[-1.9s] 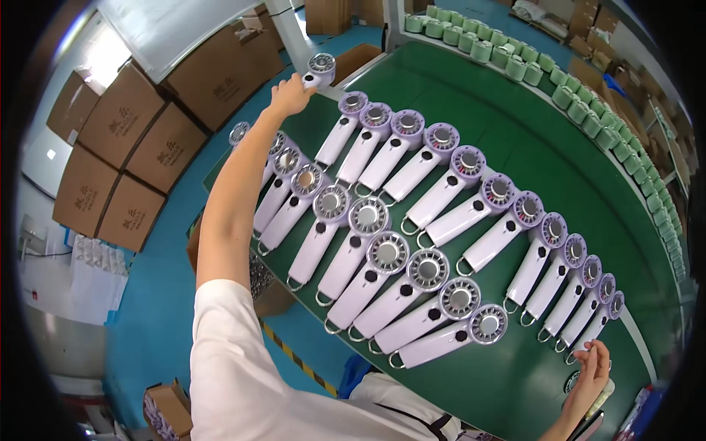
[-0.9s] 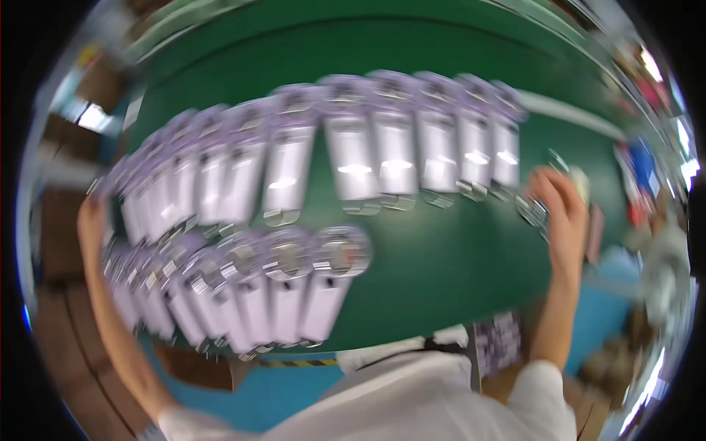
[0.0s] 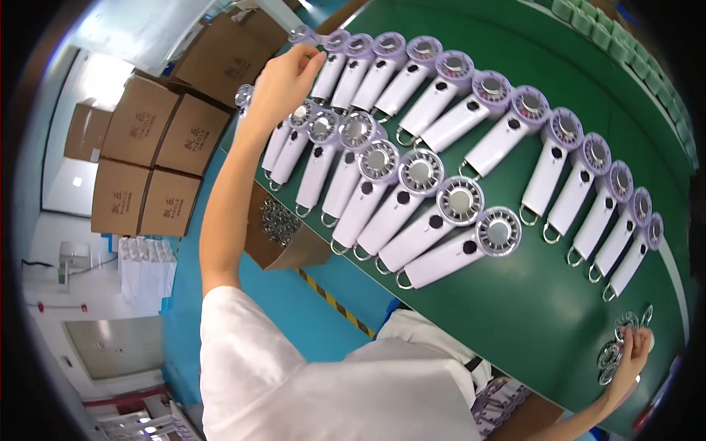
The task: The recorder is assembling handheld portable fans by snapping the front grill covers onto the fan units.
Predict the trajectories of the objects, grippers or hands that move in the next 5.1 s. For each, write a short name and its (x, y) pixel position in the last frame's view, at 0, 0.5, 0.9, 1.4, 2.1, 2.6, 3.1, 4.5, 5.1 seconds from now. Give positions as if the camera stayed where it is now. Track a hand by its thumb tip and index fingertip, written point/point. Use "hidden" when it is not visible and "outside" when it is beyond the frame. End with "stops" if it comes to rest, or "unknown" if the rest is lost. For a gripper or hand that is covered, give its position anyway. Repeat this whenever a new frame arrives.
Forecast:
lilac handheld fan: (331, 63) (336, 56) (386, 45) (546, 260) (548, 265) (547, 273) (552, 301) (560, 304) (562, 304)
round chrome grill cover: (627, 327) (633, 323) (565, 311) (544, 309) (544, 313) (552, 325) (596, 331) (584, 312) (584, 307)
left hand: (326, 60)/(318, 59) (349, 52)/(334, 56) (411, 44)/(387, 35) (561, 283)/(546, 243) (562, 285)/(551, 255) (557, 286)/(548, 260) (560, 317)/(552, 290) (568, 309)/(552, 295) (572, 298)/(556, 295)
right hand: (630, 333)/(634, 327) (640, 324)/(645, 311) (573, 307)/(577, 299) (556, 320)/(566, 316) (553, 311)/(561, 305) (552, 320)/(561, 312) (602, 324)/(610, 314) (576, 328)/(602, 279) (576, 320)/(601, 276)

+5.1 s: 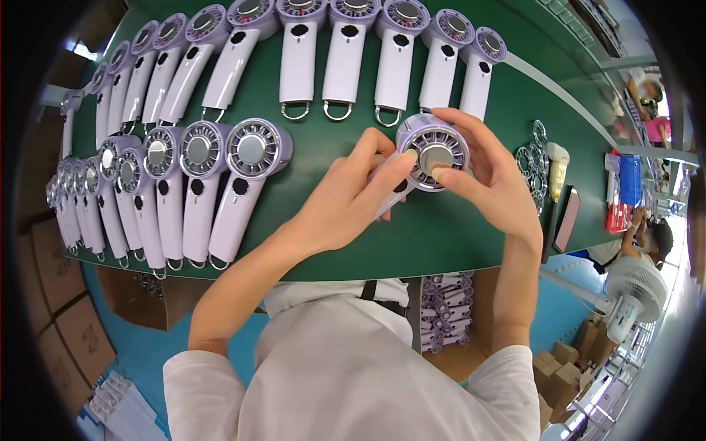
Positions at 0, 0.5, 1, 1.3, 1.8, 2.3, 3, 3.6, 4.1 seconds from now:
lilac handheld fan: (406, 171) (398, 167) (420, 151) hidden (82, 110) (75, 111) hidden hidden (88, 107)
lilac handheld fan: (103, 103) (103, 103) (103, 103) (103, 103) (103, 103) (103, 103) (90, 94) (420, 31) (384, 147)
round chrome grill cover: (436, 158) (429, 152) (466, 131) hidden (82, 87) hidden hidden hidden hidden
round chrome grill cover: hidden hidden hidden hidden hidden hidden (522, 115) (493, 105) (480, 90)
left hand: (407, 157)/(392, 166) (400, 145)/(382, 161) (383, 199)/(349, 133) (87, 61)/(75, 66) (92, 105)/(85, 107) (77, 106)/(74, 117) (91, 79)/(95, 81) (188, 77)/(192, 54) (407, 166)/(383, 142)
right hand: (434, 177)/(436, 113) (418, 184)/(424, 107) (466, 159)/(465, 79) (517, 102)/(510, 76) (538, 169)/(533, 157) (545, 161)/(541, 156) (529, 121)/(537, 119) (496, 85)/(484, 75) (488, 93)/(483, 75)

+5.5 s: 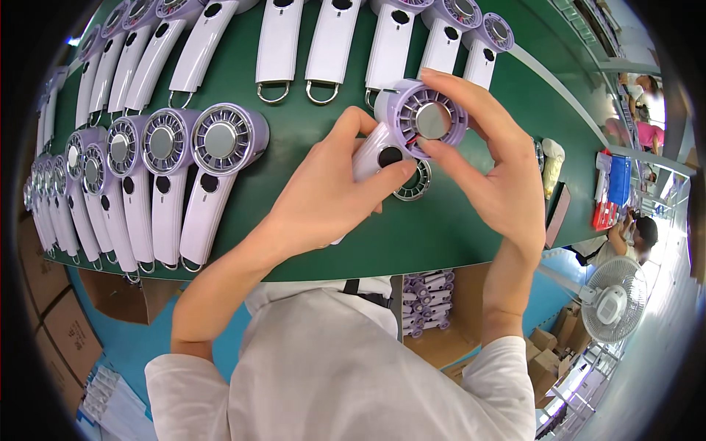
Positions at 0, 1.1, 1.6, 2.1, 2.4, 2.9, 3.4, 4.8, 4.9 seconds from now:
lilac handheld fan: (388, 154) (360, 121) (377, 134) (384, 137) (386, 139) (383, 140) (387, 140) (384, 147) (386, 153)
round chrome grill cover: (410, 180) (414, 179) (477, 155) (425, 165) (425, 165) (425, 165) (425, 165) (471, 156) (454, 152)
left hand: (410, 169)/(377, 150) (389, 124)/(359, 119) (408, 139)/(373, 130) (411, 151)/(390, 127) (405, 150)/(386, 127) (409, 152)/(387, 127) (406, 152)/(383, 129) (425, 173)/(383, 146) (426, 179)/(386, 148)
right hand: (428, 149)/(423, 81) (428, 182)/(442, 170) (482, 141)/(475, 122) (430, 123)/(458, 59) (418, 111)/(435, 54) (441, 167)/(477, 76) (413, 115)/(448, 50) (490, 141)/(498, 115) (477, 132)/(483, 107)

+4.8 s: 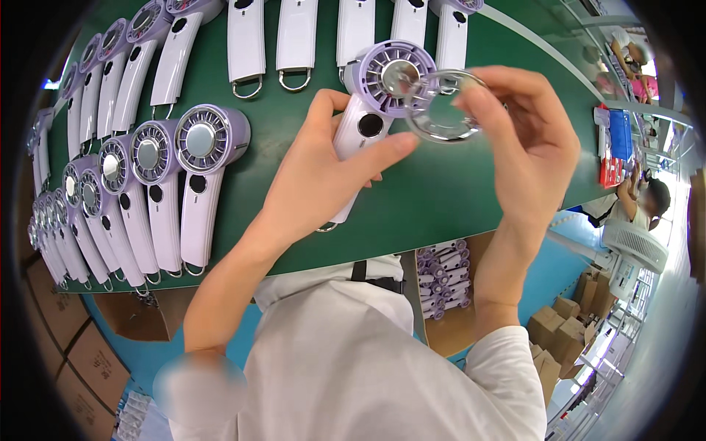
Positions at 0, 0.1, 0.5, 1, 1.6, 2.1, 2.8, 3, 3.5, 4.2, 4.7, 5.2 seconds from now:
lilac handheld fan: (370, 125) (373, 130) (374, 134) (370, 122) (379, 132) (379, 118) hidden hidden (44, 139) stops
lilac handheld fan: (74, 108) (74, 108) (74, 108) (74, 108) (74, 108) (74, 108) (74, 108) (74, 108) (74, 108) (71, 110) hidden (385, 126)
round chrome grill cover: (446, 106) (426, 103) (416, 99) (423, 111) (421, 114) (421, 101) hidden hidden (54, 105) hidden hidden hidden
left hand: (410, 139)/(366, 121) (413, 146)/(370, 123) (408, 141)/(373, 127) (398, 125)/(374, 129) (395, 132)/(377, 138) (386, 124)/(366, 122) unknown
right hand: (470, 95)/(473, 68) (454, 88)/(455, 61) (438, 83)/(441, 64) (448, 91)/(451, 74) (426, 96)/(424, 47) (411, 138)/(406, 58) (476, 77)/(462, 58) (458, 84)/(448, 71) (435, 70)/(426, 63) (466, 120)/(460, 111) (516, 111)/(519, 98) (425, 114)/(444, 33)

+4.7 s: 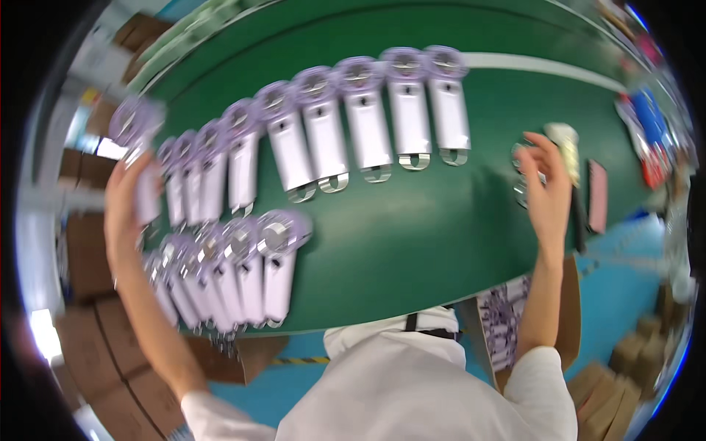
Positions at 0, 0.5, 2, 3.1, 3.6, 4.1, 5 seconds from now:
lilac handheld fan: (141, 158) (406, 205) (410, 214) (411, 211) (409, 211) (410, 211) (404, 213)
left hand: (146, 156)/(147, 156) (419, 223)/(400, 204) (418, 224)/(403, 212) stops
right hand: (521, 154)/(524, 138) (418, 198)/(419, 123) (411, 204)/(402, 142) (401, 201)/(399, 137) (400, 202)/(394, 135) (400, 201)/(394, 139) (532, 157)/(535, 140)

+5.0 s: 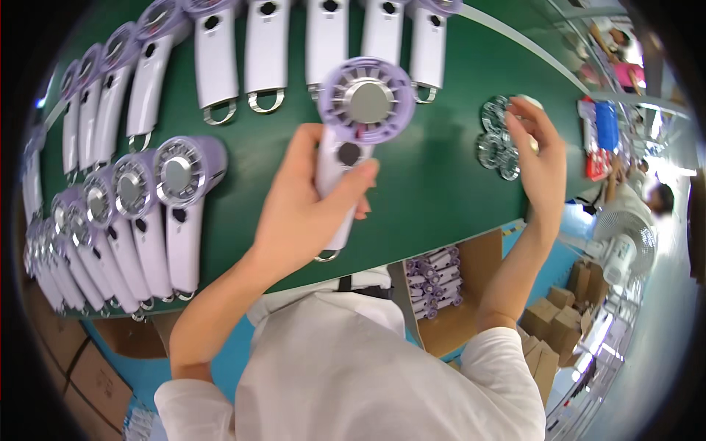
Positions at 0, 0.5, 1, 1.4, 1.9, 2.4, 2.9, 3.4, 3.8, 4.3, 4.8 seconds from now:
lilac handheld fan: (350, 151) (333, 154) (324, 149) (322, 155) (353, 160) (353, 153) (353, 153) (347, 145) (346, 148) (342, 138) (153, 28)
round chrome grill cover: hidden (487, 148) (431, 161) (391, 255) (398, 130) (399, 132) (400, 137) (390, 124) (388, 128) (384, 120) outside
left hand: (372, 164)/(348, 149) (360, 163)/(342, 148) (352, 159)/(337, 142) (350, 161)/(338, 147) (379, 168)/(352, 159) (374, 160)/(356, 164) (372, 157)/(349, 171) (363, 144)/(345, 171) (362, 148)/(341, 169) (360, 143)/(339, 159) (163, 72)/(124, 54)
right hand: (507, 119)/(511, 104) (494, 146)/(502, 135) (429, 192)/(443, 161) (409, 262)/(411, 255) (416, 119)/(416, 93) (410, 116)/(409, 93) (398, 112)/(408, 53) (394, 106)/(393, 75) (391, 106)/(400, 59) (383, 159)/(376, 69) (451, 73)/(428, 16)

